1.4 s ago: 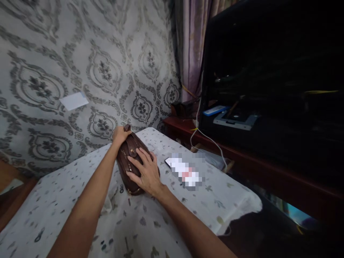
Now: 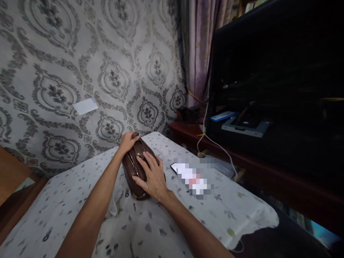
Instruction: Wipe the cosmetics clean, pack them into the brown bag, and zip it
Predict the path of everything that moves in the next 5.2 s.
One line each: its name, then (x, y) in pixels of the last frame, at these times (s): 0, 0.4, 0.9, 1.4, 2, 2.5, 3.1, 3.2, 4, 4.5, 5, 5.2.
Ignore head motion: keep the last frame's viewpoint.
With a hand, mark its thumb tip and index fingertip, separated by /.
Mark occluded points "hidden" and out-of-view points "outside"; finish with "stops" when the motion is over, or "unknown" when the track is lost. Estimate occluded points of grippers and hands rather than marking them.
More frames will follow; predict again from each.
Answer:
left hand: (139, 137)/(137, 140) (139, 136)/(137, 140) (141, 137)/(141, 136) (140, 138)/(140, 138) (140, 139)/(139, 139) (139, 139)/(139, 140) (141, 140)/(143, 140) (141, 140)/(141, 142) (122, 142)/(124, 144) (124, 142)/(125, 146) (127, 142)/(127, 147) (130, 142)/(131, 145)

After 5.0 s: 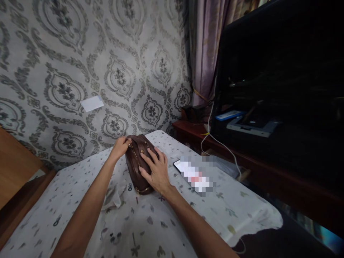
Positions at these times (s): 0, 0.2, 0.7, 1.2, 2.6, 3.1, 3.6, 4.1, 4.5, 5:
left hand: (131, 139)/(131, 144) (134, 139)/(135, 142) (147, 138)/(144, 142) unknown
right hand: (141, 167)/(141, 155) (141, 167)/(140, 155) (142, 168)/(144, 155) (142, 167)/(146, 155) (141, 172)/(138, 162) (142, 172)/(137, 162) (141, 171)/(137, 162) (141, 171)/(138, 163) (141, 171)/(138, 163) (146, 174)/(149, 162)

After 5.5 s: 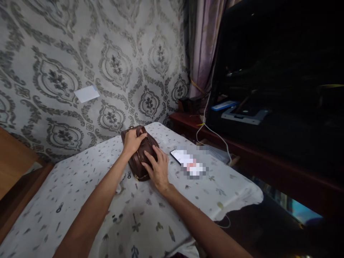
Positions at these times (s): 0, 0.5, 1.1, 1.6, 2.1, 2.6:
left hand: (145, 134)/(143, 138) (147, 136)/(145, 139) (147, 137)/(146, 139) (143, 136)/(143, 137) (135, 142)/(128, 147) (135, 142)/(128, 148)
right hand: (144, 161)/(145, 152) (142, 159)/(152, 147) (145, 159)/(149, 154) (146, 159)/(149, 153) (144, 162)/(141, 156) (146, 161)/(141, 155)

